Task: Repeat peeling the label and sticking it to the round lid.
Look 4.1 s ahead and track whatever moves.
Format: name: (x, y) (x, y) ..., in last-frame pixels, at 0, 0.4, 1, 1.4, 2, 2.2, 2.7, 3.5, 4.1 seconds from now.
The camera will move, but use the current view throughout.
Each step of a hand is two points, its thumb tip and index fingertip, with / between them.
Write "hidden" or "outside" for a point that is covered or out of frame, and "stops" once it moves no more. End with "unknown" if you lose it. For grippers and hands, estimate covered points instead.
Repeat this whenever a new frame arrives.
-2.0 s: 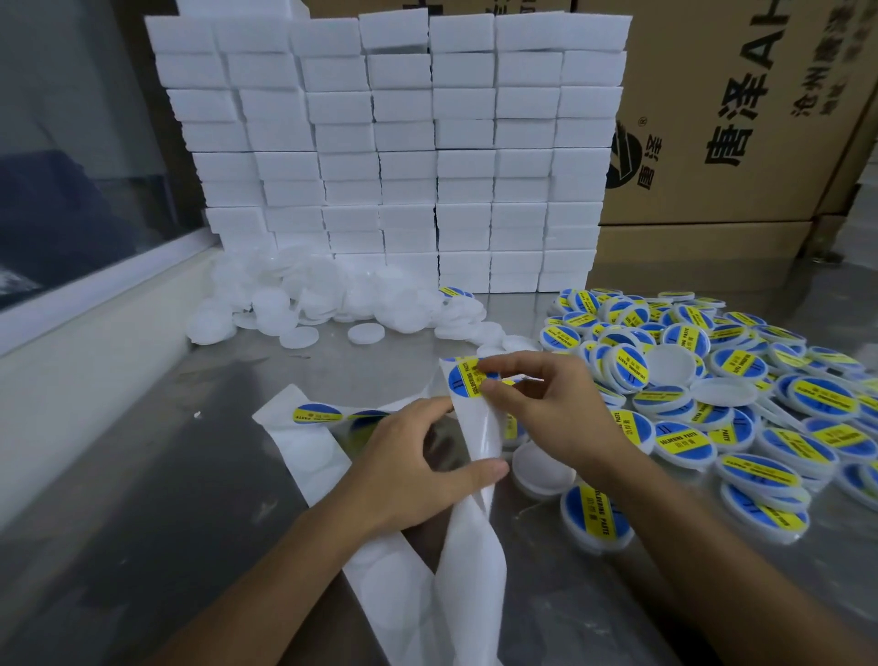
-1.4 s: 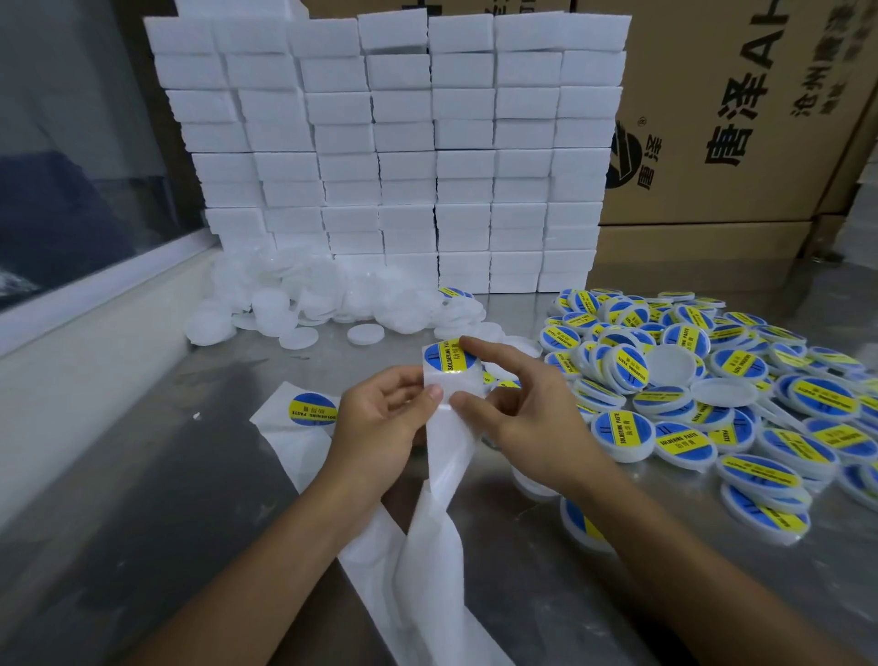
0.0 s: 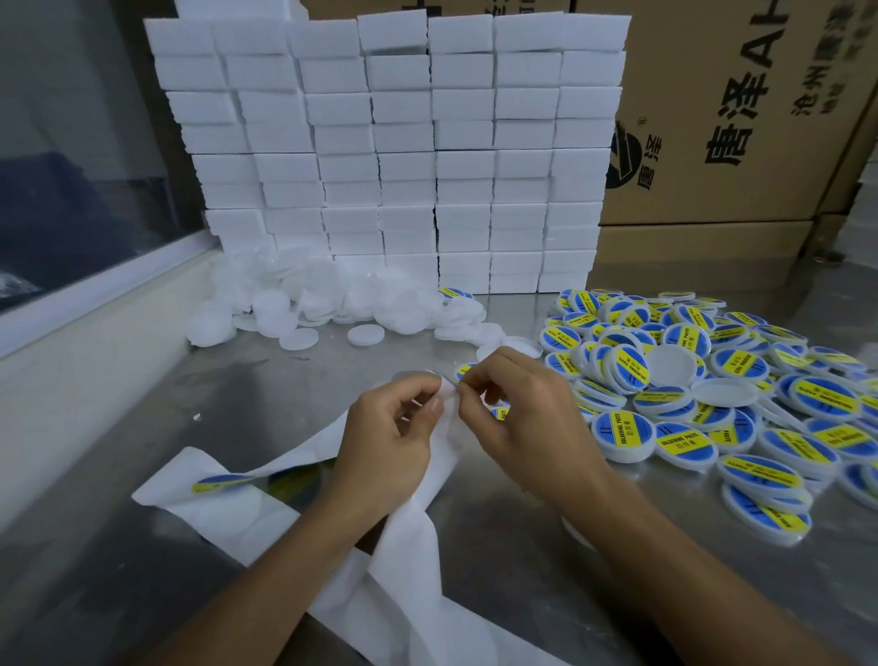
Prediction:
white label backing strip: (412, 515) (408, 508) (430, 497) stops
round blue and yellow label: hidden (489, 358) (495, 331) (491, 328) (498, 321) (504, 308) (485, 307) (492, 327) (451, 367)
round white plastic lid: (365, 335) (365, 335) (370, 333) (371, 332) (396, 323) (415, 324) (436, 365) (426, 367) (433, 374)
left hand: (437, 397)/(452, 391) (423, 403)/(433, 386) (375, 332)/(369, 326) (384, 345)/(365, 330) (414, 334)/(388, 311) (430, 338)/(406, 306) (451, 394)/(416, 332) (408, 385)/(405, 368) (417, 385)/(415, 371)
right hand: (465, 387)/(470, 393) (517, 358)/(514, 379) (518, 339)/(517, 328) (512, 341)/(521, 309) (517, 336)/(519, 335) (508, 334)/(521, 323) (467, 369)/(497, 327) (514, 336)/(510, 335) (478, 363)/(475, 362)

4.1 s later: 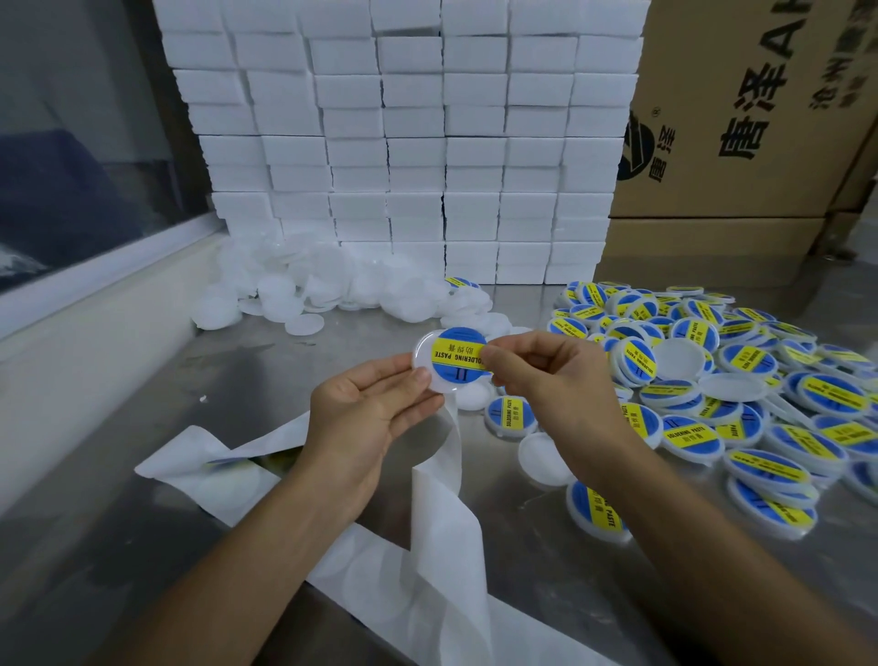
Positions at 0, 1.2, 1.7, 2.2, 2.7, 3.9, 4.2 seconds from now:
round blue and yellow label: (460, 354) (447, 359) (452, 352) (462, 360) (467, 365) (454, 375) (460, 379)
round white plastic lid: (443, 360) (446, 359) (450, 352) (460, 360) (466, 365) (454, 375) (459, 380)
left hand: (426, 371)/(423, 357) (436, 379)/(429, 362) (433, 367)/(442, 344) (446, 376)/(451, 343) (457, 384)/(461, 339) (425, 376)/(445, 352) (430, 378)/(448, 359)
right hand: (487, 351)/(485, 349) (468, 359)/(471, 348) (446, 371)/(467, 336) (477, 346)/(482, 336) (473, 350)/(480, 344) (470, 363)/(472, 359) (479, 361)/(472, 363)

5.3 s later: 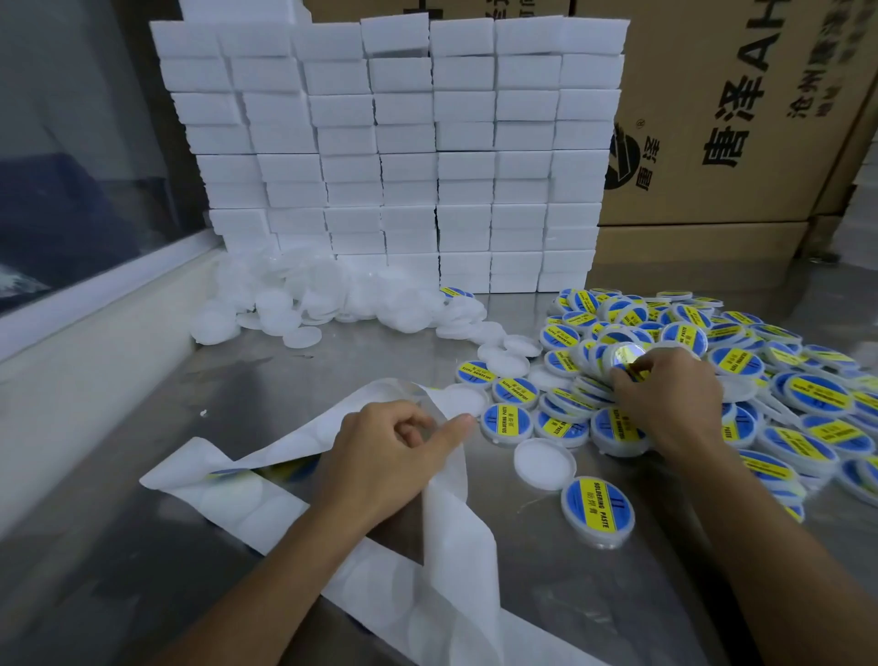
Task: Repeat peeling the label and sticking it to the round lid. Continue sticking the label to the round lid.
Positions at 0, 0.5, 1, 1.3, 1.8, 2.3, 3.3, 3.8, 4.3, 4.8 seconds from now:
white label backing strip: (446, 494) (426, 499) (424, 489) (417, 483) (411, 498) (411, 503) (447, 484) stops
round blue and yellow label: hidden hidden (463, 358) (442, 364) (434, 379) (476, 364) (514, 318) (507, 327) (502, 328) (467, 303)
left hand: (470, 419)/(439, 437) (440, 444)/(437, 379) (454, 421)/(450, 356) (436, 402)/(436, 380) (436, 401)/(450, 401) (434, 403)/(442, 389) (416, 333)/(404, 302) (396, 329)/(406, 332) (409, 314)/(418, 317) (407, 359)/(424, 365)
right hand: (617, 365)/(636, 380) (489, 368)/(488, 345) (465, 379)/(461, 354) (443, 396)/(444, 345) (446, 387)/(453, 397) (481, 376)/(480, 389) (530, 341)/(527, 330) (523, 343)/(533, 312) (524, 342)/(526, 333) (465, 368)/(488, 321)

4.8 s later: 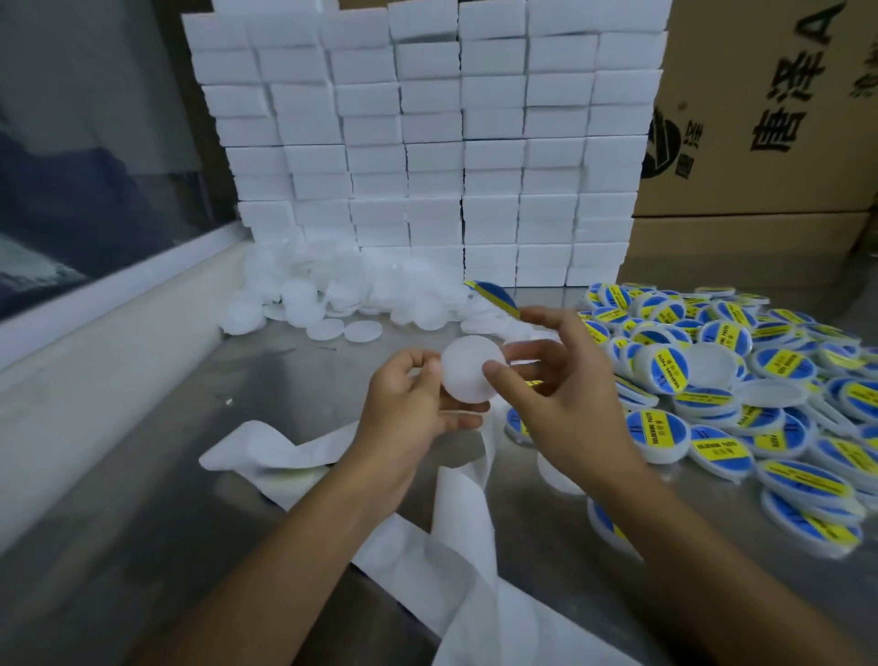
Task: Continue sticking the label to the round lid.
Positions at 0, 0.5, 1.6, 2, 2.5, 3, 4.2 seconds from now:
round blue and yellow label: (492, 297) (503, 309) (520, 332) (514, 324) (475, 359) stops
left hand: (429, 354)/(447, 360) (460, 378)/(463, 366) (444, 369)/(441, 361) (446, 369)/(441, 361) (455, 372)/(454, 363) stops
right hand: (489, 365)/(514, 316) (495, 362)/(518, 324) (544, 328)/(549, 319) (537, 323)/(535, 323) (502, 359)/(500, 356) (498, 360)/(496, 356) (498, 366)/(499, 363)

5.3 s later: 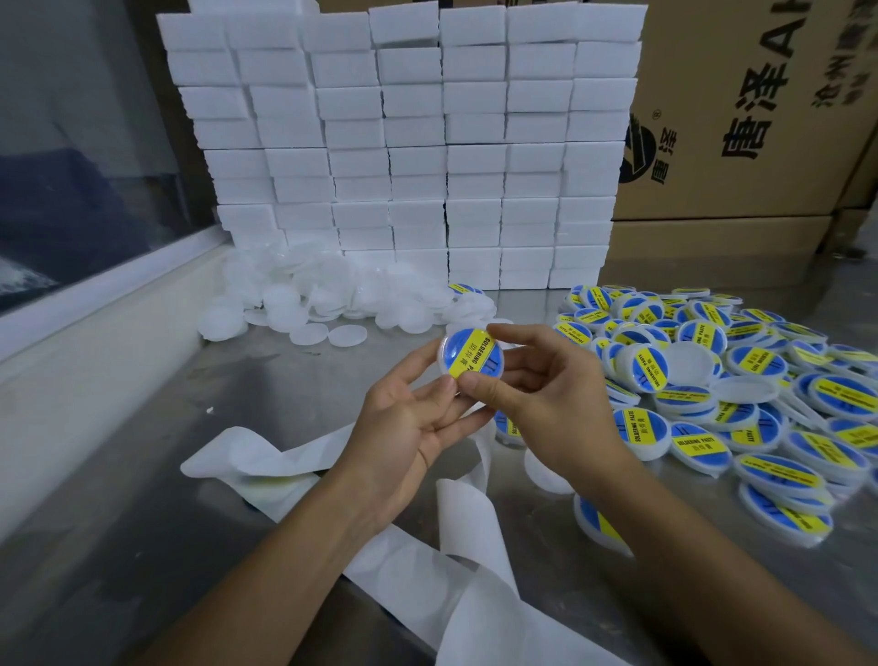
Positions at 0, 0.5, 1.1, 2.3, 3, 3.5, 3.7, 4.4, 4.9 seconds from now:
white label backing strip: (461, 493) (461, 493) (461, 493) (461, 493) (461, 493) (461, 493) (461, 493) (461, 493) (440, 504)
round blue and yellow label: (472, 356) (482, 368) (482, 359) (482, 381) (489, 377) (465, 370) (484, 383) (569, 345) (646, 357)
round white plastic lid: (471, 357) (481, 368) (475, 359) (481, 381) (488, 377) (465, 370) (483, 383) (569, 346) (644, 358)
left hand: (457, 380)/(464, 337) (473, 391)/(486, 347) (464, 364)/(475, 342) (457, 368)/(484, 375) (472, 390)/(488, 350) (438, 370)/(461, 353) (452, 378)/(478, 362) (488, 401)/(451, 413) (468, 418)/(459, 387)
right hand: (465, 381)/(484, 332) (505, 344)/(498, 352) (455, 388)/(452, 387) (497, 350)/(481, 350) (502, 345)/(489, 357) (481, 364)/(478, 339) (500, 347)/(497, 362) (548, 360)/(567, 348) (636, 359)/(643, 354)

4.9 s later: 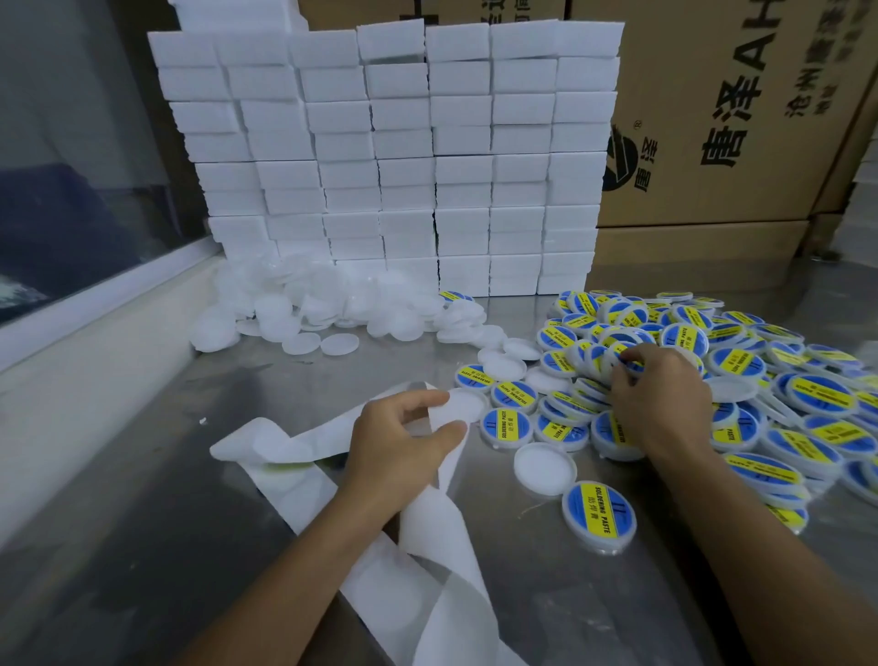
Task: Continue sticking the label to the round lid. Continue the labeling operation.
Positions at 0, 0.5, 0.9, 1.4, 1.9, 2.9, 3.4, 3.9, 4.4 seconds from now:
white label backing strip: (432, 508) (416, 508) (419, 513) (438, 492) (446, 488) (450, 486) (448, 485) (443, 490) (479, 487)
round blue and yellow label: hidden (447, 366) (475, 390) (451, 406) (444, 397) (464, 385) (489, 365) (497, 349) (501, 331)
left hand: (459, 423)/(449, 393) (448, 422)/(457, 363) (458, 446)/(480, 365) (453, 425)/(447, 384) (451, 403)/(447, 404) (456, 427)/(451, 373) (447, 418)/(434, 414) (434, 381)/(426, 380) (340, 338)/(347, 354)
right hand: (621, 362)/(628, 358) (509, 347)/(520, 328) (503, 341)/(482, 325) (503, 364)/(506, 307) (461, 393)/(456, 387) (484, 385)/(483, 391) (512, 367)/(510, 377) (520, 350)/(518, 344) (520, 348)/(518, 345)

